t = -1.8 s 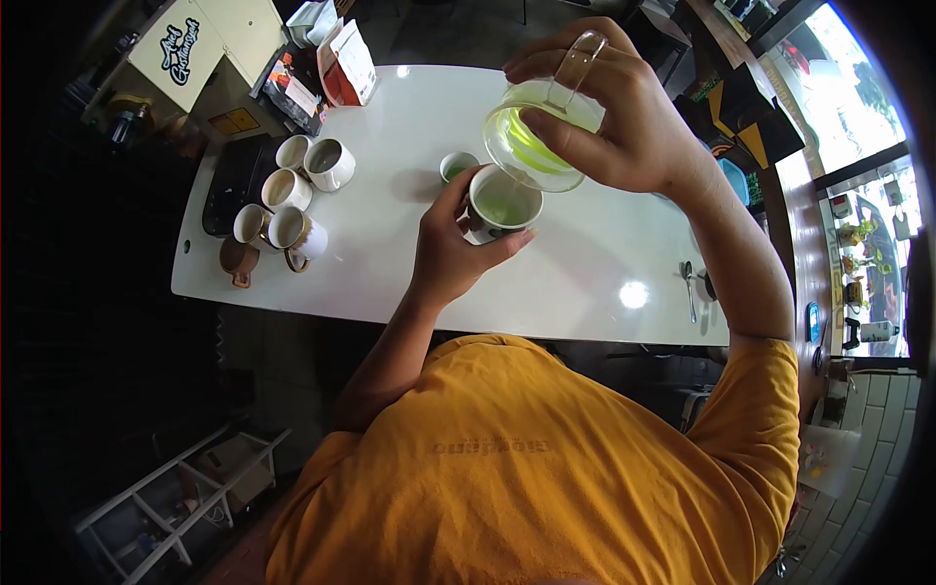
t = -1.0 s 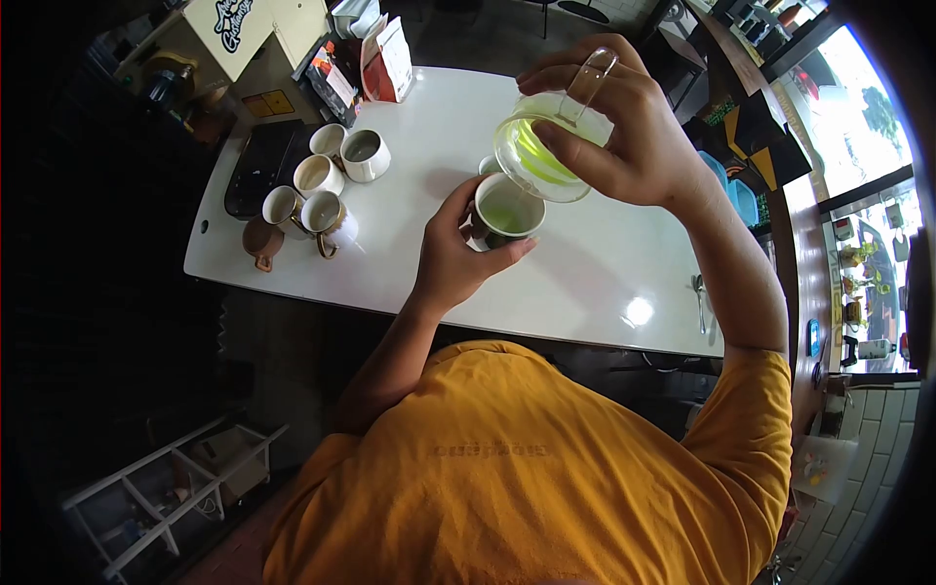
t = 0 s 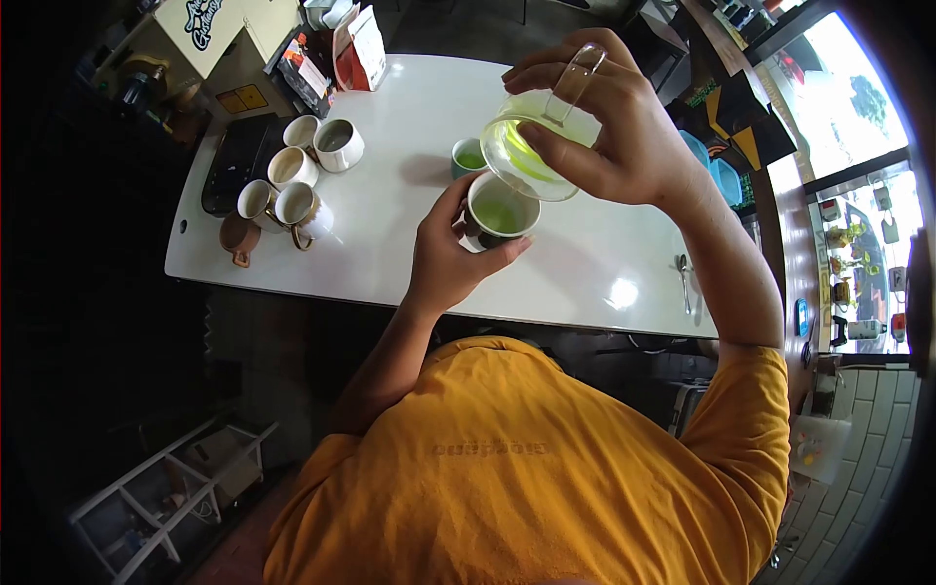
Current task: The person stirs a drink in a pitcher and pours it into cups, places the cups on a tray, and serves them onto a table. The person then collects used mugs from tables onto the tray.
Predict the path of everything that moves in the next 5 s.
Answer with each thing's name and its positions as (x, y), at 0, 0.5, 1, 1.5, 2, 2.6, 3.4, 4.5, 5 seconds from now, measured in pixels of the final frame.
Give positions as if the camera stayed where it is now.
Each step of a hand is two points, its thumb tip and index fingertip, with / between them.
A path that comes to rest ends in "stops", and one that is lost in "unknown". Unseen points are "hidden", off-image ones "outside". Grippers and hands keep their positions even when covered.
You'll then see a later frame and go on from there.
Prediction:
clear glass pitcher: (541, 142) (585, 145) (572, 152) (557, 156) (538, 148) (505, 124) (501, 107) (506, 115) (512, 120)
teal cup with white interior: (502, 211) (531, 206) (515, 210) (499, 217) (488, 213) (474, 200) (474, 188) hidden (484, 195)
left hand: (518, 243)/(493, 181) (552, 235)/(520, 178) (540, 239)/(500, 182) (524, 247)/(483, 191) (513, 244)/(470, 187) (499, 228)/(455, 172) (501, 214)/(460, 163) unknown
right hand: (538, 131)/(529, 101) (585, 140)/(566, 106) (571, 147)/(551, 112) (557, 150)/(529, 110) (536, 138)/(508, 96) (504, 121)/(477, 85) (500, 107)/(474, 72) (508, 117)/(487, 85) (513, 120)/(504, 91)

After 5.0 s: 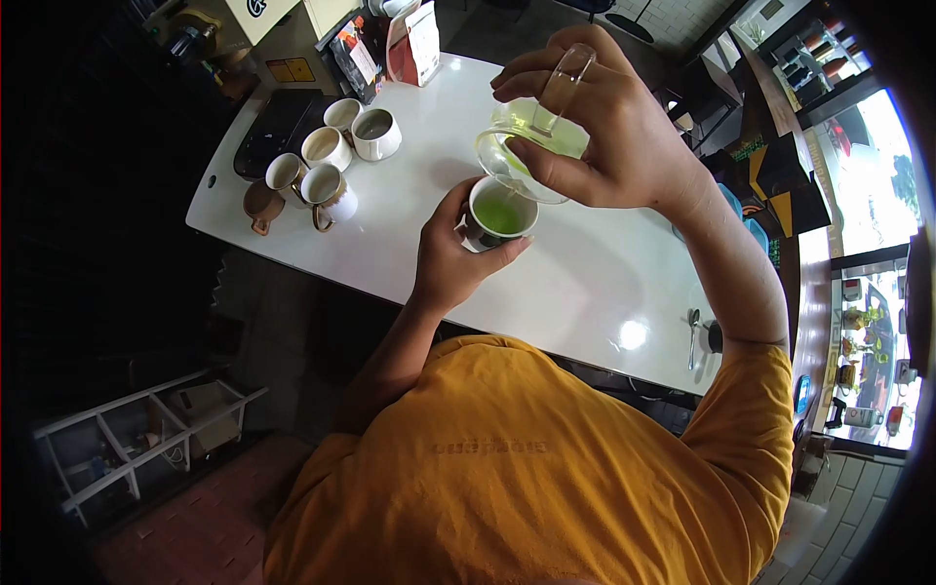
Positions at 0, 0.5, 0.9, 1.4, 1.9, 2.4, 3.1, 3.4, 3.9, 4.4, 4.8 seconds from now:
clear glass pitcher: (534, 145) (536, 148) (540, 150) (557, 151) (548, 136) (523, 136) (521, 136) (531, 125) (516, 132) (491, 127) (499, 126)
teal cup with white interior: (502, 214) (504, 211) (504, 211) (502, 217) (456, 235) (432, 242) (432, 232) (435, 227) (470, 210) (482, 206) (495, 206)
left hand: (518, 243)/(491, 183) (527, 238)/(497, 185) (529, 237)/(496, 182) (526, 246)/(495, 190) (485, 262)/(449, 213) (462, 266)/(425, 221) (459, 256)/(425, 208) (461, 253)/(429, 205) (491, 238)/(464, 187) (504, 230)/(480, 175) unknown
right hand: (534, 146)/(531, 113) (539, 151)/(531, 117) (541, 153)/(530, 119) (563, 130)/(549, 99) (546, 123)/(551, 110) (514, 146)/(515, 124) (508, 145)/(511, 122) (528, 116)/(529, 97) (511, 152)/(496, 98) (493, 179)/(471, 117) (506, 187)/(485, 123)

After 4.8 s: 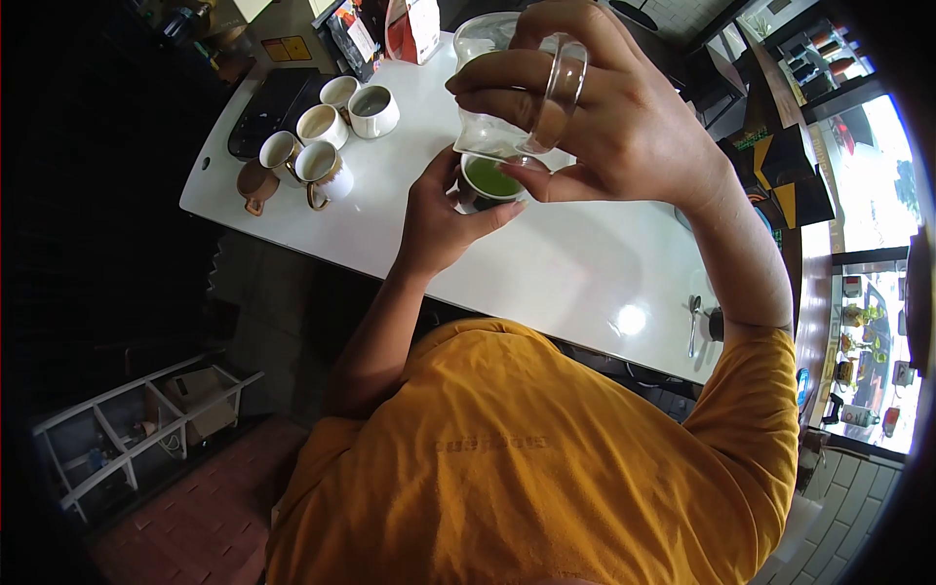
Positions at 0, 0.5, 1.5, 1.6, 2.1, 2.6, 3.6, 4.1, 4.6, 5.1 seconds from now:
clear glass pitcher: (505, 88) (533, 94) (714, 187) (706, 214) (662, 261) (655, 260) (666, 274) stops
teal cup with white interior: (496, 180) (511, 181) (573, 199) (565, 196) (556, 182) (553, 171) stops
right hand: (511, 153)/(489, 84) (540, 159)/(529, 101) (717, 184)/(724, 161) (718, 211)/(722, 196) (680, 257)/(677, 247) (676, 257)/(672, 246) (696, 280)/(684, 271) (691, 300)/(686, 290) (648, 280)/(627, 282) (549, 210)/(539, 239)

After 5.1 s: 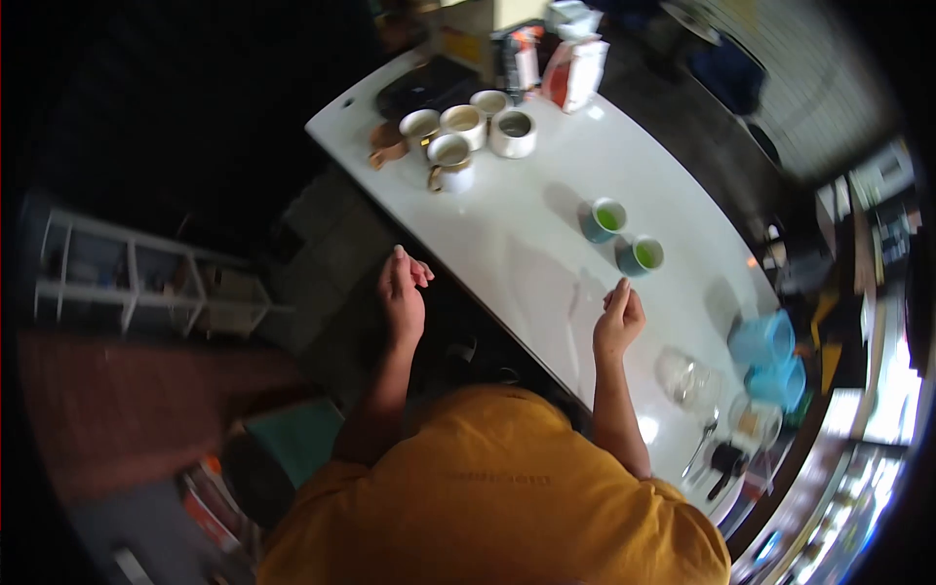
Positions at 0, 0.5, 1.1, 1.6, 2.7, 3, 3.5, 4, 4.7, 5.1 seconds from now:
round dark brown tray: (259, 475) (259, 475) (259, 475) (266, 482) (271, 468) (333, 416) (481, 318) (493, 298) stops
left hand: (397, 250)/(413, 275) (302, 457)/(292, 441) outside/(277, 572) outside (251, 522)/(251, 506) (278, 460)/(280, 447) (385, 343)/(385, 335) (399, 305)/(401, 304) (408, 299)/(413, 291) (403, 314)/(414, 304)
right hand: (625, 281)/(606, 303) (479, 316)/(469, 333) (249, 476)/(261, 471) (269, 464)/(275, 445) (308, 439)/(293, 418) (404, 411)/(404, 382) (584, 322)/(583, 311) (590, 308)/(590, 297) (607, 221)/(635, 205) (586, 225)/(622, 196)

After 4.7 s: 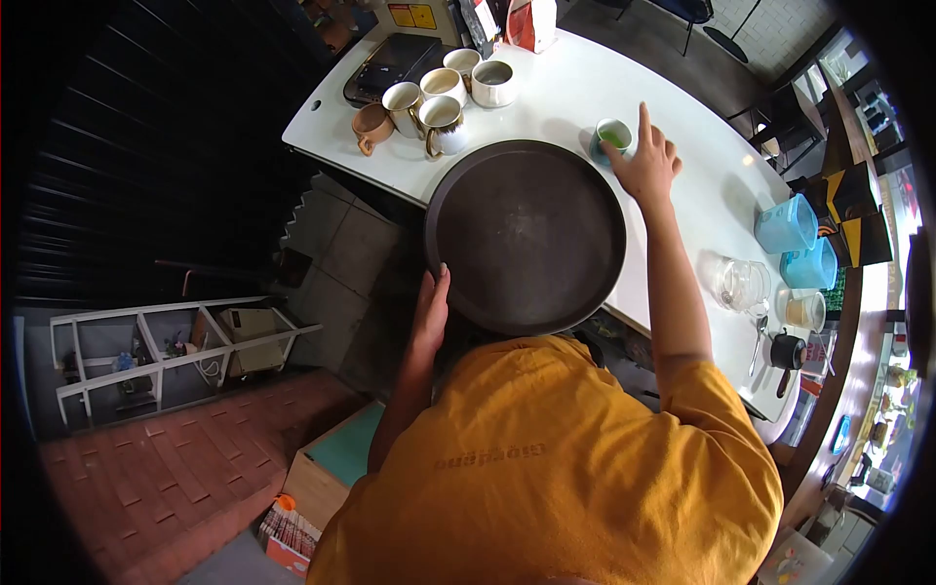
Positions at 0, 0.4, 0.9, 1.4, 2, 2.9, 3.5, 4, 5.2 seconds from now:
teal cup with white interior: (654, 167) (654, 167) (654, 167) (654, 167) (653, 162) (643, 177) (558, 236) (555, 236) (426, 350)
teal cup with white interior: (610, 142) (607, 137) (562, 148) (543, 156) (570, 145) (570, 145) (570, 145) (570, 145) (433, 220)
round dark brown tray: (525, 237) (525, 238) (539, 232) (544, 231) (557, 220) (565, 212) (562, 214) (572, 207) (423, 296)
left hand: (442, 267)/(443, 260) (440, 285)/(447, 272) (456, 281)/(457, 267) (460, 282)/(453, 268) (471, 271)/(462, 260) (477, 260)/(471, 250) (478, 259)/(473, 250) (476, 259)/(472, 254) (360, 350)/(363, 352)
right hand: (615, 138)/(636, 118) (594, 149)/(620, 113) (553, 160)/(576, 109) (531, 178)/(552, 121) (645, 156)/(671, 138) (630, 187)/(657, 160) (550, 252)/(569, 210) (619, 153)/(629, 141) (514, 209)/(515, 206)

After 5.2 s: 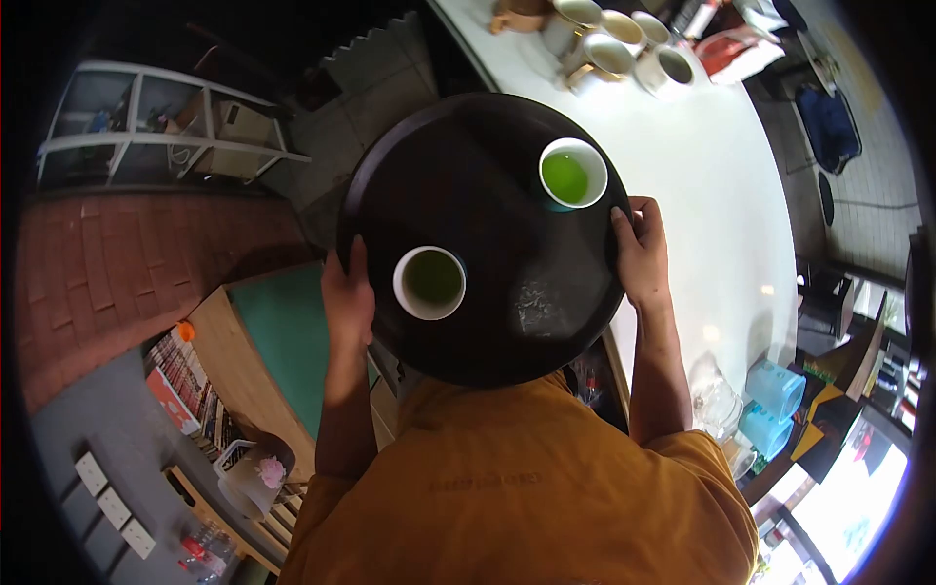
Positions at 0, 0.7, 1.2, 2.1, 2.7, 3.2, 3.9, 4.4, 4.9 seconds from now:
teal cup with white interior: (430, 282) (205, 176) (220, 20) outside outside outside hidden hidden outside
teal cup with white interior: (572, 175) (224, 67) outside hidden hidden hidden hidden hidden hidden
round dark brown tray: (484, 240) (246, 147) outside outside outside outside outside hidden outside
left hand: (356, 238)/(354, 237) (183, 153)/(191, 154) (208, 12)/(212, 21) unknown
right hand: (618, 208)/(619, 205) (332, 56)/(346, 63) outside outside outside outside outside outside outside

